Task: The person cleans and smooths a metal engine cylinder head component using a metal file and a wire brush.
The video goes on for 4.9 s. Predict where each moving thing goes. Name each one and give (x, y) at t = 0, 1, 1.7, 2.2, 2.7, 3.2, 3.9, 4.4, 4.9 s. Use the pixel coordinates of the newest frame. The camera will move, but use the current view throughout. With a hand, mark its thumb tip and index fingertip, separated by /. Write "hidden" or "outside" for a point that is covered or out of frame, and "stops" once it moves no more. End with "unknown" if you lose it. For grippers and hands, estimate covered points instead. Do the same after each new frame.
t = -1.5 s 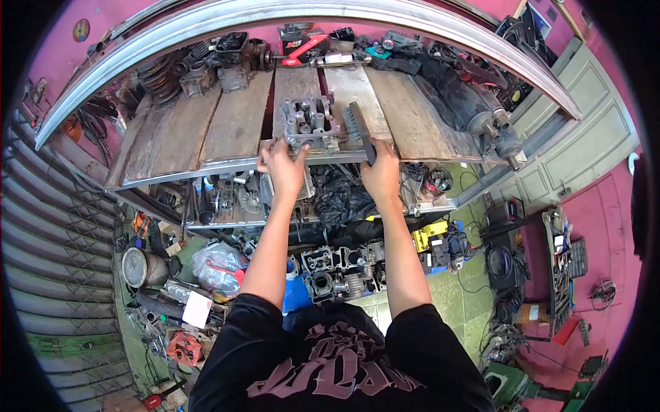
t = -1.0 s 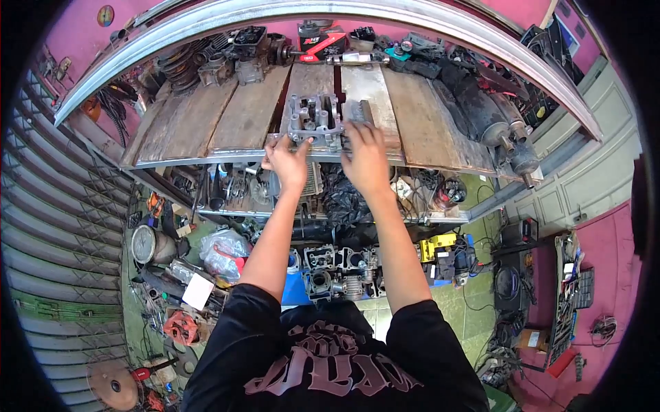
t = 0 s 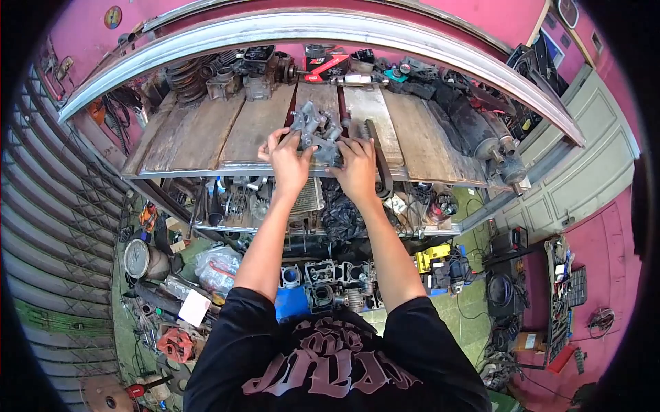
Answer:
metal engine cylinder head: (317, 134) (290, 121) (299, 115) (287, 118) (287, 116) (288, 111) (297, 111) stops
wire brush with dark handle: (377, 152) (377, 152) (377, 152) (377, 152) (377, 152) (375, 146) (351, 121) (291, 90) (290, 100)
left hand: (314, 148)/(302, 137) (282, 127)/(283, 111) (288, 122)/(291, 108) (279, 131)/(277, 113) (286, 133)/(279, 113) (299, 128)/(280, 109) (307, 129)/(277, 116) stops
right hand: (331, 170)/(340, 143) (280, 157)/(304, 136) (281, 151)/(302, 138) (283, 155)/(301, 137) (299, 156)/(309, 136) (375, 168)/(391, 152) (369, 155)/(367, 126) (298, 109)/(297, 98) (294, 127)/(295, 112)

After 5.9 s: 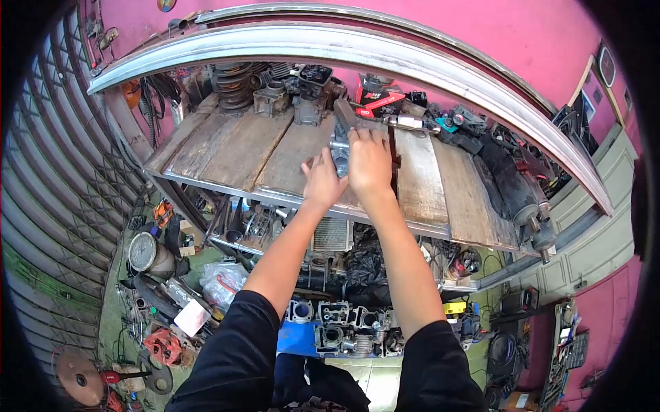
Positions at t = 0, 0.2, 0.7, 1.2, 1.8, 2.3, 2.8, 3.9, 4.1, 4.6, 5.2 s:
wire brush with dark handle: (345, 116) (344, 127) (343, 120) (341, 125) (341, 126) (341, 143) (345, 145) (344, 127) (343, 149) (339, 136) (337, 132)
right hand: (354, 146)/(354, 130) (358, 167)/(355, 142) (349, 146)/(352, 139) (353, 158)/(353, 141) (351, 153)/(353, 144) (356, 172)/(356, 156) (352, 178)/(353, 155) (352, 151)/(351, 138) (352, 181)/(352, 162) (350, 165)/(349, 150) (347, 155)/(348, 144)

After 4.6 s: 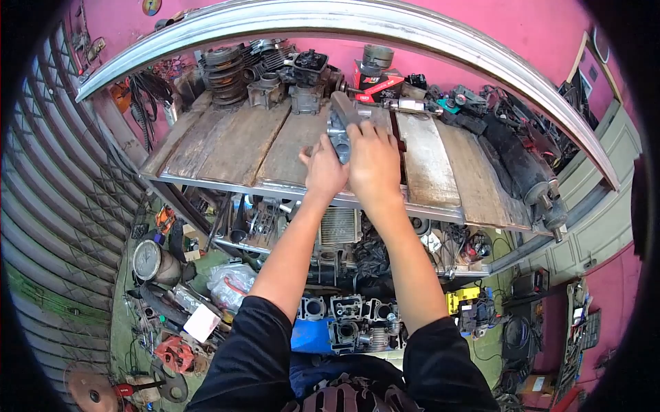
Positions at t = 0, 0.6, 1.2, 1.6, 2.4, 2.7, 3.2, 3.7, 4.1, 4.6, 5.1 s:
metal engine cylinder head: (339, 137) (338, 134) (348, 132) (352, 135) (357, 137) (352, 128) (352, 130) (352, 127) (352, 126) (356, 124) (348, 130)
wire brush with dark handle: (345, 111) (341, 107) (416, 155) (416, 168) (430, 177) (430, 177) (430, 177) (430, 177) (420, 170) (449, 160) (360, 90)
left hand: (353, 158)/(324, 138) (351, 157)/(326, 140) (362, 158)/(328, 141) (364, 171)/(331, 141) (355, 171)/(337, 132) (359, 156)/(339, 130) (368, 139)/(339, 144) (369, 133)/(340, 141) (377, 143)/(338, 136) (383, 137)/(342, 140) (372, 152)/(341, 146)
right hand: (357, 149)/(354, 133) (352, 138)/(352, 127) (420, 190)/(426, 162) (410, 197)/(421, 177) (368, 161)/(377, 142) (372, 148)/(374, 134) (373, 139)/(371, 126) (365, 166)/(383, 132) (411, 205)/(426, 182) (438, 203)/(446, 175) (376, 158)/(384, 125)

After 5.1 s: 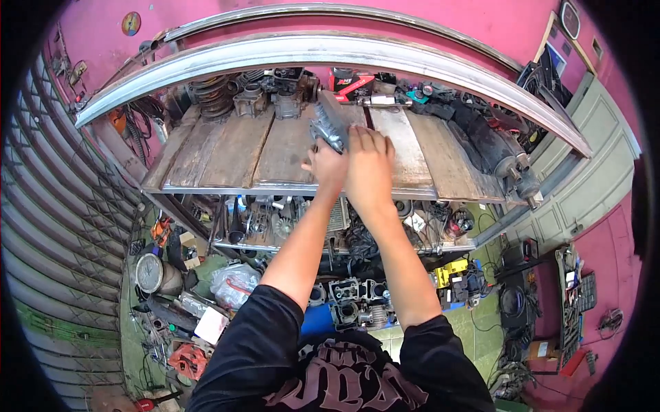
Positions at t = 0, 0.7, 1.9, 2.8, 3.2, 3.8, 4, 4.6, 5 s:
wire brush with dark handle: (335, 115) (324, 121) (337, 124) (335, 136) (337, 107) (336, 106) (343, 133) (343, 126) (339, 114)
left hand: (350, 147)/(323, 145) (361, 167)/(346, 155) (327, 143)/(314, 123) (329, 147)/(313, 115) (328, 147)/(313, 113) (325, 148)/(310, 116) stops
right hand: (352, 154)/(356, 126) (333, 166)/(337, 142) (352, 166)/(351, 144) (340, 184)/(342, 161) (351, 152)/(349, 126) (344, 147)/(343, 124) (348, 187)/(346, 161) (351, 170)/(349, 143) (346, 153)/(344, 128)

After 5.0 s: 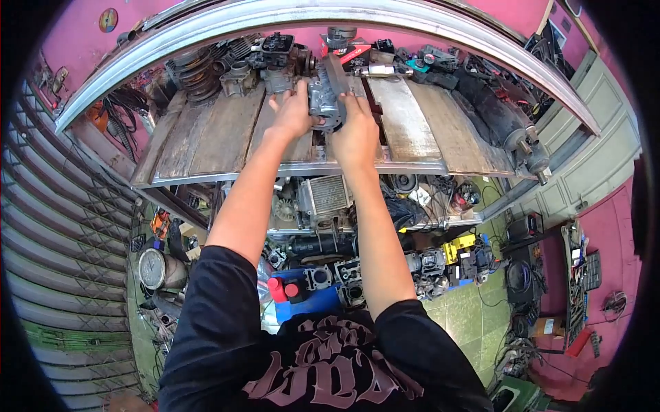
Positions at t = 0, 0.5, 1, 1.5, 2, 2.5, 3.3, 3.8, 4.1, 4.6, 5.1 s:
metal engine cylinder head: (324, 103) (323, 105) (323, 105) (323, 104) (323, 104) (330, 107) (327, 112) (307, 117) (300, 118) (286, 120) (273, 117)
wire brush with dark handle: (337, 81) (339, 94) (346, 118) (344, 121) (343, 105) (398, 148) stops
left hand: (321, 124)/(303, 85) (321, 125)/(303, 86) (323, 124)/(304, 86) (322, 123)/(303, 86) (323, 123)/(305, 88) (321, 125)/(301, 94) (316, 132)/(295, 100) (310, 140)/(296, 94) (296, 138)/(290, 101) (276, 141)/(267, 100) (265, 145)/(235, 110)
right hand: (346, 125)/(343, 98) (350, 143)/(348, 111) (351, 173)/(349, 137) (347, 182)/(347, 147) (351, 160)/(349, 128) (394, 180)/(406, 154) (343, 133)/(358, 111) (325, 122)/(322, 116) (315, 135)/(317, 115) (307, 146)/(306, 112) (279, 147)/(287, 117)

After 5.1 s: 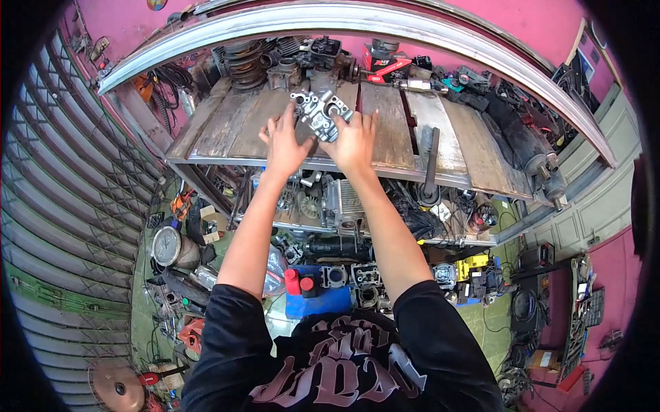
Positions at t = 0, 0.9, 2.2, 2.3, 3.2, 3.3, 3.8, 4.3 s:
metal engine cylinder head: (321, 113) (356, 117) stops
wire brush with dark handle: (431, 160) (431, 160) (380, 123) (369, 109) (361, 90) (360, 92) (354, 85) (368, 112)
left hand: (309, 138)/(286, 100) (357, 138)/(336, 103) (375, 144)/(332, 108) (374, 144)/(332, 108) (372, 146)/(332, 107) (372, 145)/(332, 107) (369, 140)/(332, 107) (373, 146)/(333, 107)
right hand: (322, 141)/(334, 115) (363, 136)/(372, 120) (400, 161)/(394, 131) (387, 150)/(383, 122) (377, 109)/(374, 91) (378, 116)/(374, 97) (372, 112)/(367, 97) (386, 145)/(385, 118)

